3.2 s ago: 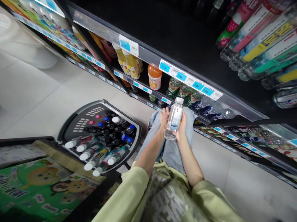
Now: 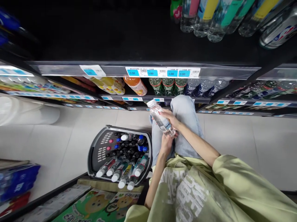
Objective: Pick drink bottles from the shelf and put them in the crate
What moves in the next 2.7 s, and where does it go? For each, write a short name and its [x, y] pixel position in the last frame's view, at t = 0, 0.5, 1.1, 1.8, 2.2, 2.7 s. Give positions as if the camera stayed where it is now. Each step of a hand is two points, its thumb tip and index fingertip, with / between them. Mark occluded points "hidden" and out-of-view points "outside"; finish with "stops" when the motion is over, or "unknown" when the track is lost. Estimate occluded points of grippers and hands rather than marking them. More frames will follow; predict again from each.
clear drink bottle with white cap and yellow-white label: [162, 119] [161, 121] [168, 123] [160, 138] [150, 166] [138, 167]
left hand: [170, 135]/[173, 130] [174, 135]/[174, 132] [161, 138]/[172, 146] [147, 147]/[150, 149] [157, 163]/[149, 163] [133, 167]/[127, 173]
right hand: [159, 112]/[155, 112] [158, 112]/[154, 112] [169, 102]/[164, 107] [154, 137]/[152, 133] [158, 176]/[146, 165] [158, 157]/[150, 153]

